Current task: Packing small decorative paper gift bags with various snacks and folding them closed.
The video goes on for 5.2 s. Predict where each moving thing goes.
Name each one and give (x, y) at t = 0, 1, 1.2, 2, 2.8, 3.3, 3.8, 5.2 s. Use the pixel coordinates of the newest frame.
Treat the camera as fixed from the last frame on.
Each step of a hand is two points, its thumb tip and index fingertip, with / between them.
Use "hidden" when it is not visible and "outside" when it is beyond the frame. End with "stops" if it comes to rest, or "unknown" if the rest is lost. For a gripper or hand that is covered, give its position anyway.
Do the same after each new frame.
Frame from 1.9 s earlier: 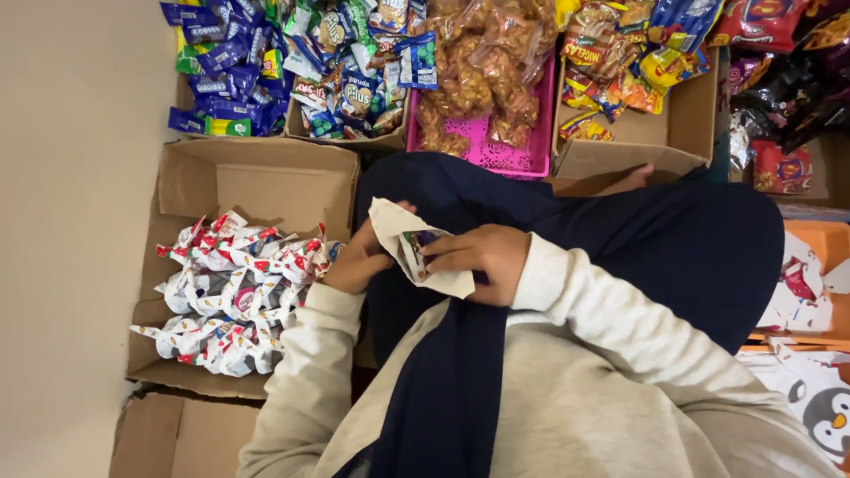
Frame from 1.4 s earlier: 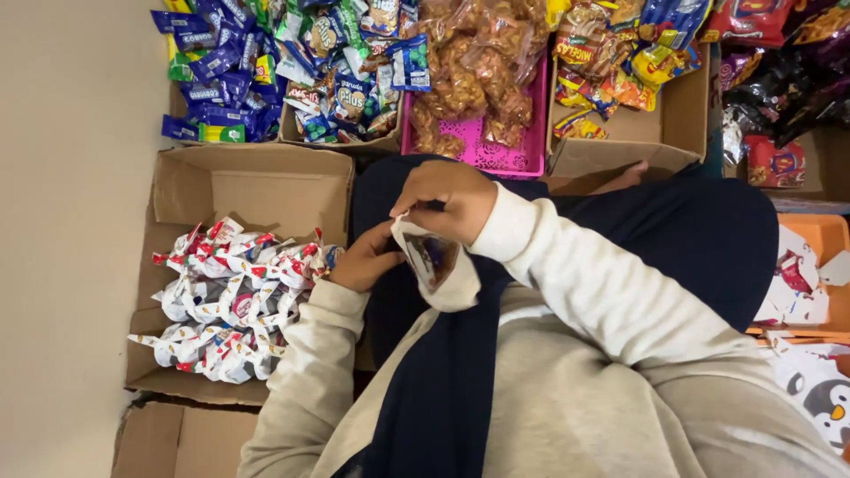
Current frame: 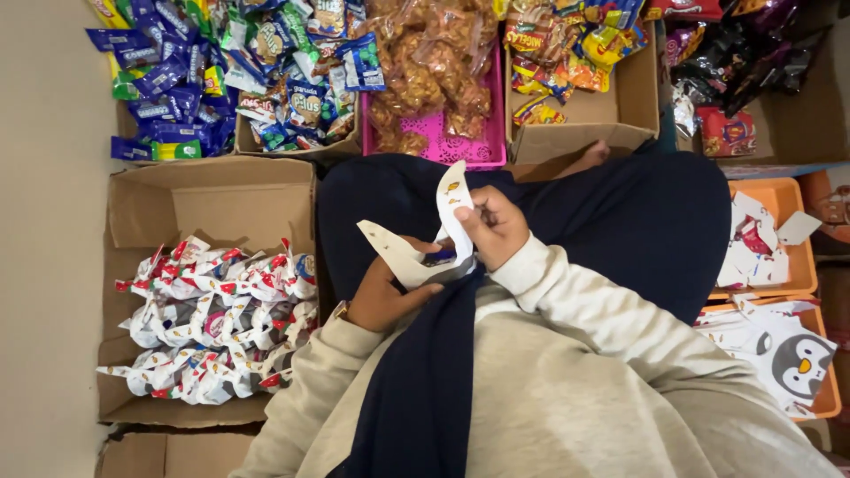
penguin-print gift bag: (432, 259) (436, 255) (439, 255) (473, 253) (462, 257) (475, 250) (481, 250) (515, 240)
small white gift tag: hidden hidden hidden hidden hidden hidden (677, 238) (628, 203)
left hand: (447, 293)/(438, 252) (385, 213)/(406, 200) (378, 209)/(389, 191) (457, 266)/(450, 210) (439, 246)/(445, 221) (451, 242)/(455, 217) (458, 243)/(464, 216) (489, 256)/(502, 226)
right hand: (458, 209)/(461, 210) (456, 207)/(457, 210) (468, 194)/(461, 203) (498, 198)/(488, 195) (800, 184)/(789, 181) (657, 237)/(664, 241) (695, 246)/(697, 235) (654, 210)/(666, 135)

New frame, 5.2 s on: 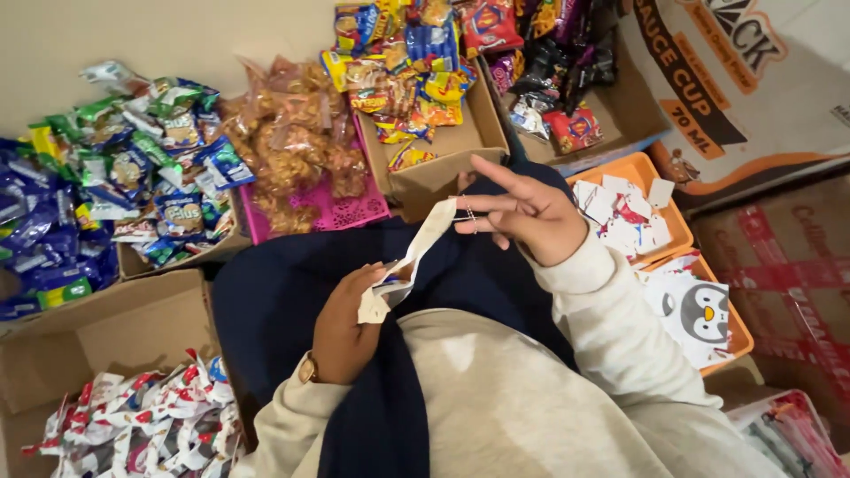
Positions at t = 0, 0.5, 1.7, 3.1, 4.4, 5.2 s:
penguin-print gift bag: (396, 281) (402, 290) (405, 298) (404, 301) (398, 307) (400, 310)
small white gift tag: (473, 222) (465, 220) (462, 277) (460, 300) hidden hidden
right hand: (494, 221)/(480, 160) (487, 224)/(471, 167) (475, 258)/(454, 262) (447, 287)/(434, 244) (428, 268)/(439, 257) (410, 286)/(398, 256)

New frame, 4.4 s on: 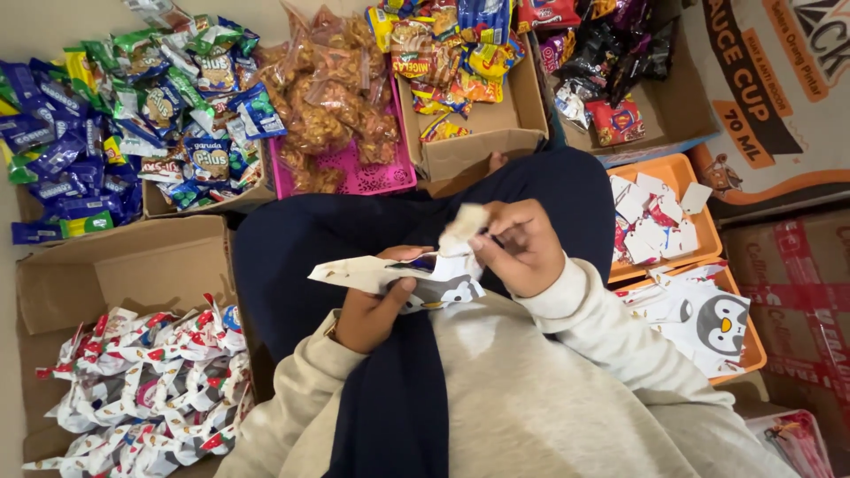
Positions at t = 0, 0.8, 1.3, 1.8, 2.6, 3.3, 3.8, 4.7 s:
penguin-print gift bag: (436, 281) (436, 284) (424, 283) (420, 276) (439, 273) (439, 274) (426, 277) (423, 282)
left hand: (415, 281)/(420, 256) (417, 280)/(425, 246) (383, 257)/(420, 245) (374, 254)/(332, 212) (418, 294)/(435, 286) (409, 274)/(431, 281) (398, 259)/(399, 244) (411, 275)/(419, 249)
right hand: (474, 245)/(489, 235) (452, 262)/(444, 229) (443, 270)/(448, 208) (441, 240)/(444, 210) (440, 276)/(438, 259) (443, 253)/(439, 240) (451, 264)/(431, 277) (437, 274)/(422, 268)

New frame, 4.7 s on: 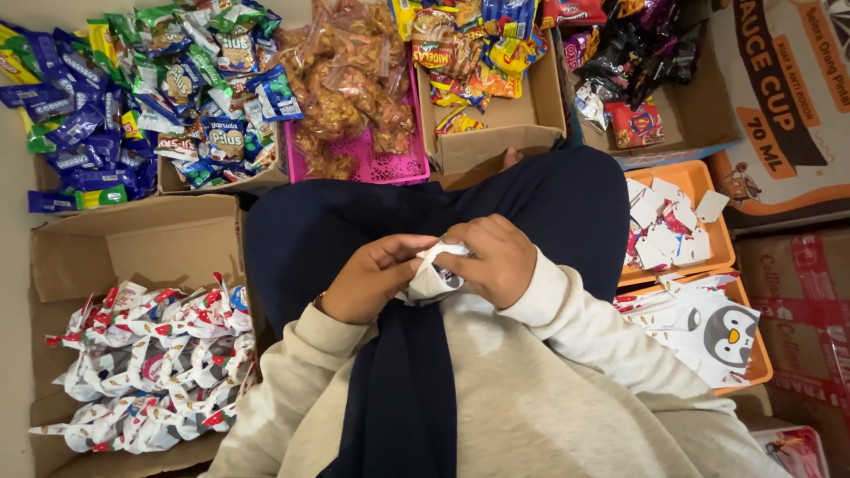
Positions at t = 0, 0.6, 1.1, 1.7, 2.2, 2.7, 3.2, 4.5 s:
penguin-print gift bag: (433, 274) (411, 261) (412, 264) (438, 275) (437, 266) (417, 265) (429, 268) (70, 303)
small white gift tag: hidden hidden (456, 291) (472, 289) (455, 284) (440, 279) (445, 273) (70, 279)
left hand: (420, 266)/(429, 241) (385, 232)/(387, 226) (386, 237)/(391, 232) (450, 292)/(442, 238) (443, 271)/(435, 259) (416, 251)/(413, 236) (420, 265)/(424, 246) (72, 307)/(30, 298)
right hand: (449, 265)/(433, 259) (444, 277)/(429, 275) (453, 274)/(437, 278) (452, 264)/(449, 241) (436, 256)/(422, 212) (434, 271)/(426, 216) (437, 300)/(430, 245) (565, 157)/(541, 153)

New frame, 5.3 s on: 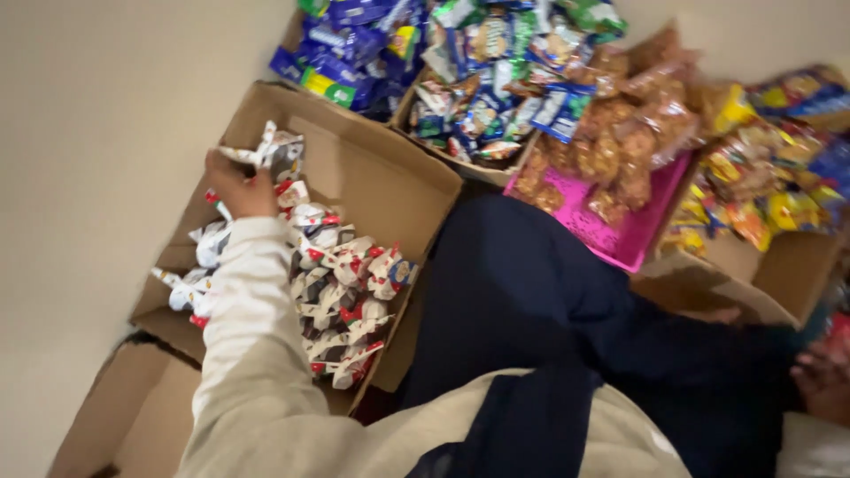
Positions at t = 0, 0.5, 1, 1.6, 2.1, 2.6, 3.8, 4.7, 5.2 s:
penguin-print gift bag: (276, 154) (320, 178) stops
penguin-print gift bag: hidden hidden outside outside outside outside (788, 451) (764, 452) (760, 454)
left hand: (260, 169)/(216, 149) (357, 193)/(348, 175) (454, 188)/(457, 177) (445, 185)/(449, 177) (567, 239)/(569, 222) outside (718, 399)/(714, 376) (715, 400)/(743, 415) (723, 412)/(723, 413)
right hand: (815, 361)/(817, 342) outside outside outside outside outside/(782, 452) (797, 447)/(790, 451) (770, 437)/(767, 439) (784, 437)/(776, 437)

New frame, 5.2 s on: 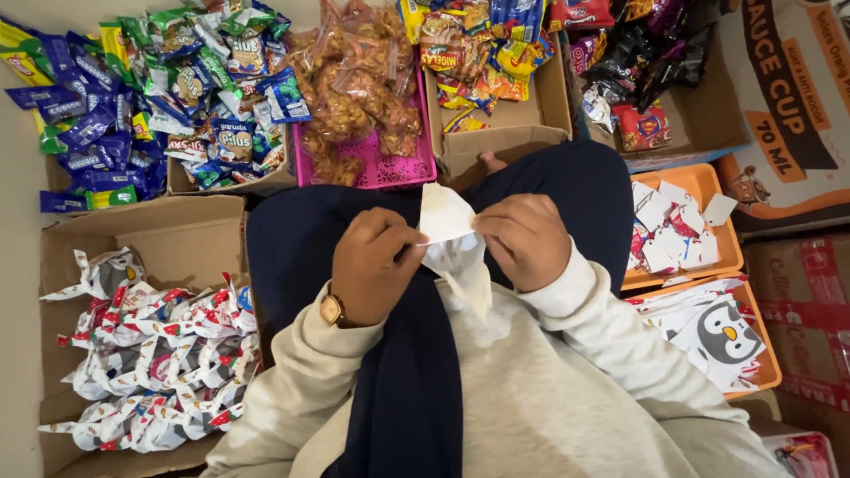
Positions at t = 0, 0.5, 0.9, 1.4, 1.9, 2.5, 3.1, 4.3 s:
penguin-print gift bag: (452, 244) (455, 245) (443, 263) (448, 260) (338, 235) (331, 214) (334, 211) (349, 255)
clear packet of brown snacks: (361, 89) (361, 89) (361, 89) (361, 89) (361, 89) (379, 95) (393, 127) (357, 255)
left hand: (427, 233)/(423, 234) (428, 230)/(446, 237) (426, 235)/(444, 227) (426, 240)/(437, 239) (316, 232)/(327, 212) (309, 225)/(308, 198) (307, 221)/(307, 198) (311, 260)/(332, 237)
right hand: (481, 221)/(473, 225) (478, 232)/(470, 236) (463, 277)/(449, 269) (477, 299)/(453, 287) (465, 188)/(448, 169) (403, 124)/(400, 112) (375, 151)/(388, 131) (388, 263)/(383, 244)

